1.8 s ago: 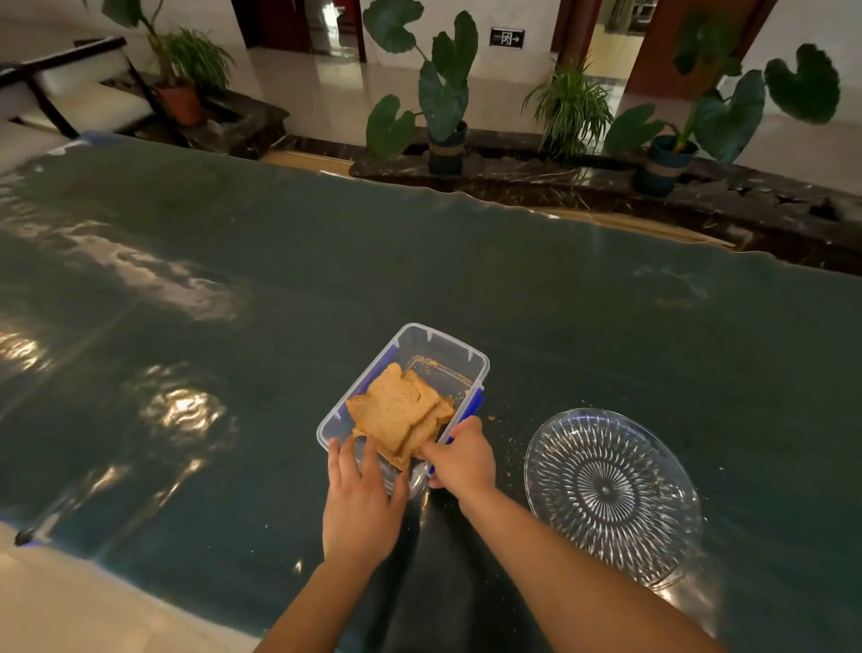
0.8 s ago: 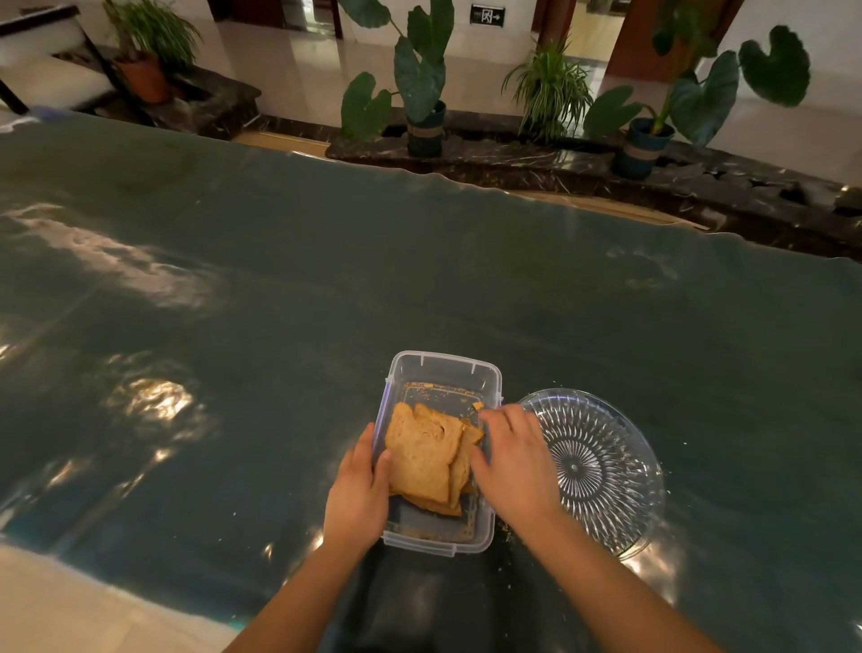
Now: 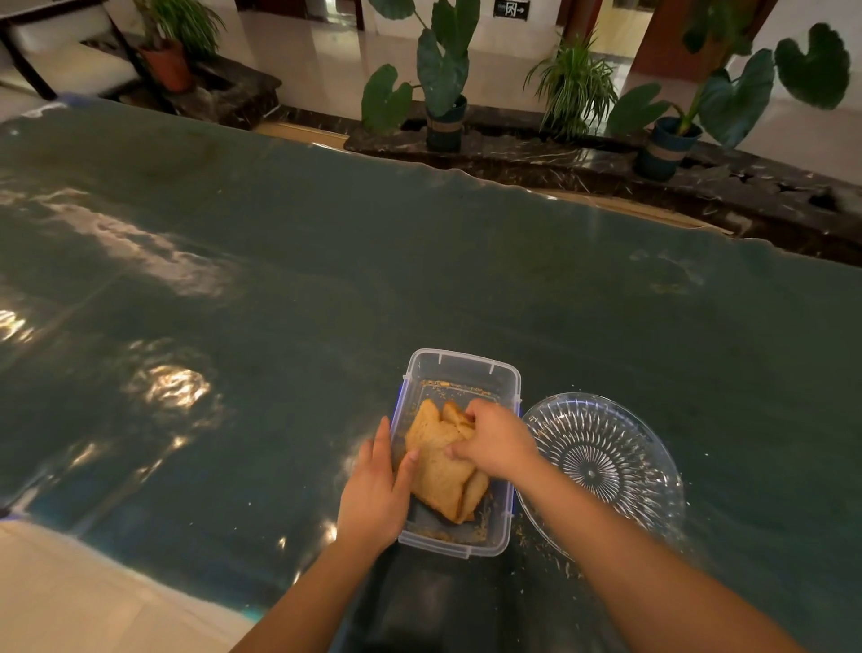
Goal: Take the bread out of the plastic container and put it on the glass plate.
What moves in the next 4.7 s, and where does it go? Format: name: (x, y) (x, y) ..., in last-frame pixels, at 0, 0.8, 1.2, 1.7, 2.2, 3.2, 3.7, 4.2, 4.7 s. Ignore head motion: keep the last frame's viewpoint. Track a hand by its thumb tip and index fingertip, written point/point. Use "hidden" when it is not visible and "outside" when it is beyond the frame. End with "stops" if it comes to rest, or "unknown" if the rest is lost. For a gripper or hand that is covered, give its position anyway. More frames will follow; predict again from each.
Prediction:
clear plastic container with blue clips: (455, 451) (455, 451) (455, 451) (455, 451) (455, 451) (455, 451) (455, 451) (453, 451) (364, 437)
slice of bread: (439, 459) (603, 447) (587, 458) (597, 465) (597, 465) (597, 465) hidden hidden hidden
slice of bread: (461, 474) (624, 483) (604, 485) (614, 500) stops
slice of bread: hidden (452, 468) (452, 468) (452, 468) (447, 471) (537, 424) (585, 457) stops
slice of bread: hidden (476, 455) (476, 455) hidden hidden (547, 449) hidden hidden hidden
left hand: (416, 451)/(388, 414) (442, 478)/(418, 422) (442, 476)/(419, 422) (443, 477)/(419, 423) (443, 477)/(421, 425) (446, 478)/(416, 423) (443, 474)/(417, 418) (394, 451)/(413, 399) (307, 429)/(332, 392)
right hand: (445, 448)/(467, 424) (609, 453)/(626, 446) (601, 461)/(624, 449) (471, 435)/(466, 402) (439, 471)/(456, 420) (545, 416)/(571, 395) (592, 456)/(619, 441) (601, 464)/(633, 437) (600, 467)/(634, 436)

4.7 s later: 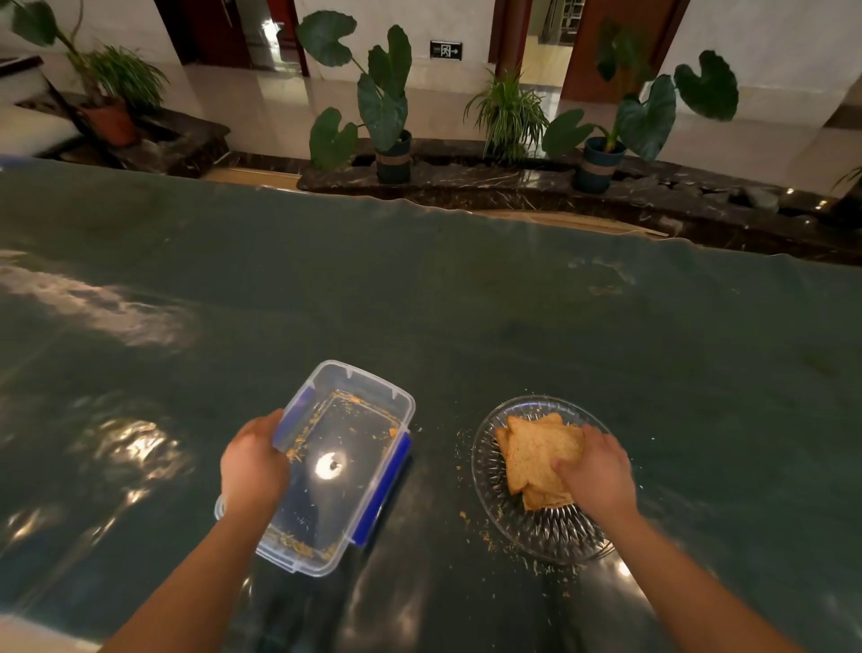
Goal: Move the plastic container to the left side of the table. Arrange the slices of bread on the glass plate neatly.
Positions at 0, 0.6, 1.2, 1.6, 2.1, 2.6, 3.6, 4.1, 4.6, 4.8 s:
clear plastic container with blue clips: (325, 464) (301, 451) stops
slice of bread: (547, 494) (547, 494) (547, 494) (547, 494) (562, 468) (577, 444) (565, 418) (563, 415) (555, 434) (555, 434)
slice of bread: (543, 454) (543, 456) (548, 454) (549, 454) (548, 456) (548, 469) (549, 443) (549, 438) (556, 502) (554, 504)
left hand: (265, 464)/(288, 423) (260, 454)/(259, 416) (516, 465)/(501, 436) (535, 460)/(527, 446) (533, 460)/(519, 435) (531, 477)/(515, 440) (541, 444)/(520, 418) (543, 445)/(519, 414) (545, 508)/(524, 470) (542, 512)/(522, 474)
right hand: (555, 463)/(583, 430) (556, 464)/(585, 431) (571, 459)/(589, 441) (563, 466)/(576, 459) (556, 468)/(577, 464) (555, 489)/(579, 463) (557, 453)/(576, 431) (558, 452)/(576, 429) (568, 511)/(586, 477) (567, 513)/(583, 483)

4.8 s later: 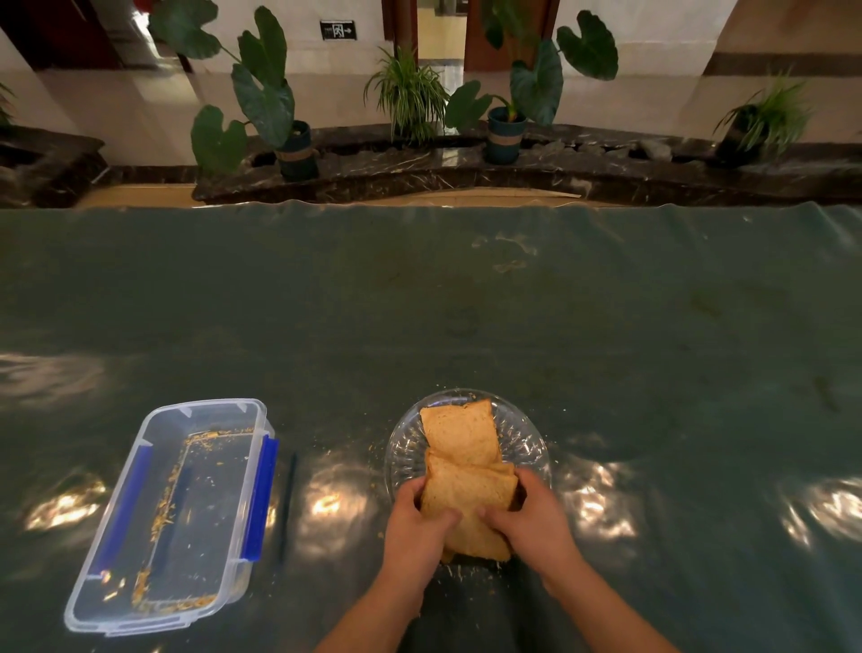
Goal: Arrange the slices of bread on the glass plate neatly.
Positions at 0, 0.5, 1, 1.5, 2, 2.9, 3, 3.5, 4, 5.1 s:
slice of bread: (461, 432) (461, 432) (459, 431) (457, 423) (456, 418) stops
left hand: (455, 517)/(434, 481) (442, 510)/(429, 483) (433, 450)/(447, 458) (437, 454)/(446, 450) (428, 451)/(428, 443) (440, 489)/(438, 465) (440, 492)/(436, 466) (438, 465)/(427, 443) (451, 452)/(440, 421) (440, 496)/(441, 485)
right hand: (479, 513)/(493, 477) (484, 502)/(498, 469) (490, 420)/(501, 446) (475, 412)/(489, 411) (501, 422)/(505, 431) (483, 480)/(497, 475) (484, 478)/(494, 470) (492, 459)/(504, 453) (478, 459)/(495, 433) (495, 489)/(500, 479)

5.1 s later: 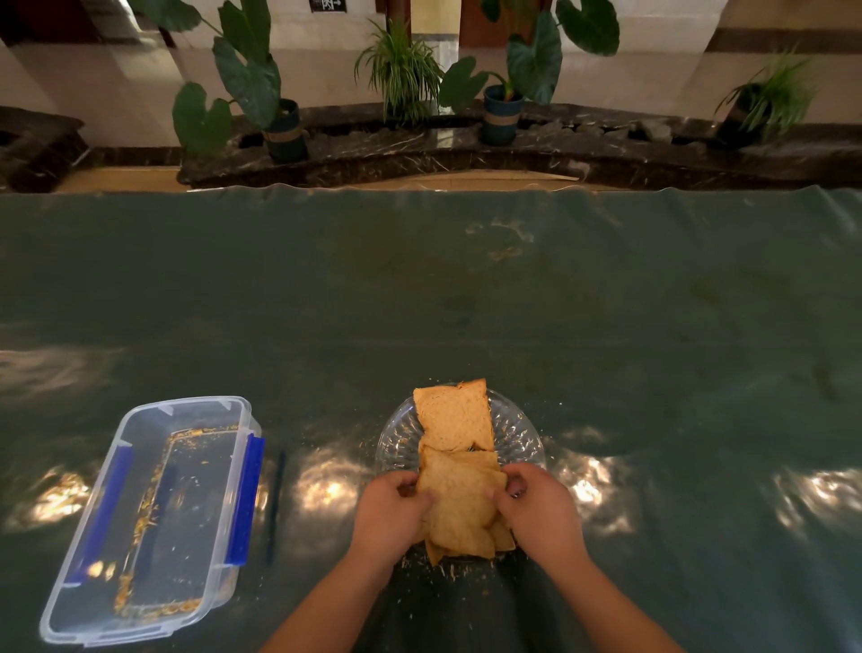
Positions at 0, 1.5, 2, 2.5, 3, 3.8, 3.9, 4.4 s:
slice of bread: (459, 501) (412, 452) (419, 453) stops
left hand: (432, 496)/(433, 485) (392, 455)/(389, 444) (394, 453)/(387, 439) (392, 451)/(386, 435) (395, 449)/(391, 443) (389, 462)/(386, 451) (389, 465)/(387, 459) (407, 499)/(413, 487)
right hand: (489, 488)/(494, 478) (514, 435)/(527, 424) (511, 418)/(525, 407) (510, 417)/(517, 403) (512, 422)/(520, 405) (524, 445)/(525, 422) (525, 448)/(525, 422) (511, 499)/(509, 505)

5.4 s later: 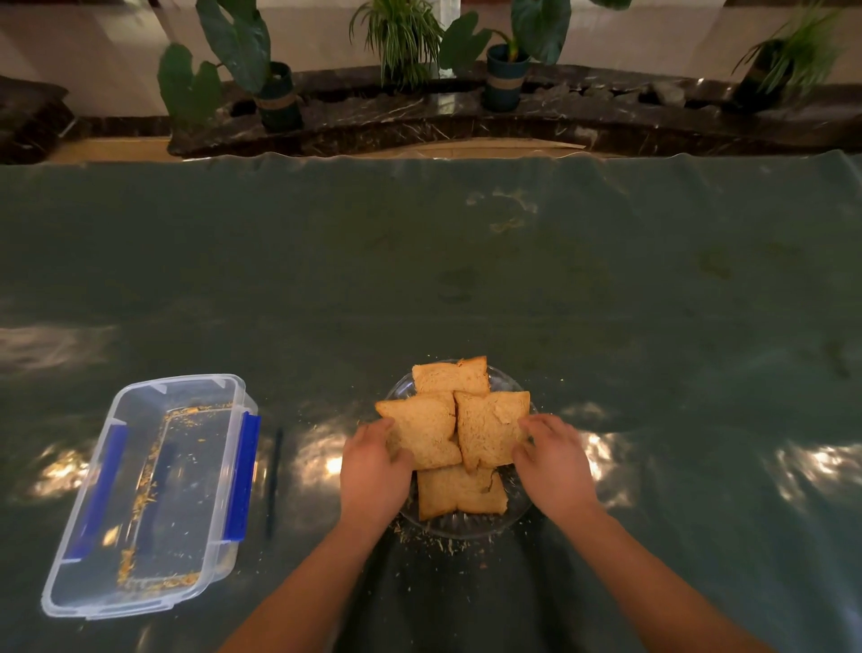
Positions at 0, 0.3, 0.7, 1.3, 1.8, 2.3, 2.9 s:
left hand: (400, 452)/(389, 418) (403, 437)/(392, 397) (421, 412)/(414, 365) (404, 426)/(384, 382) (387, 437)/(384, 407) (387, 443)/(385, 411) (371, 462)/(362, 427)
right hand: (521, 450)/(521, 427) (506, 412)/(505, 382) (468, 385)/(465, 357) (501, 383)/(493, 356) (545, 432)/(536, 416) (536, 441)/(529, 413) (542, 447)/(534, 421)

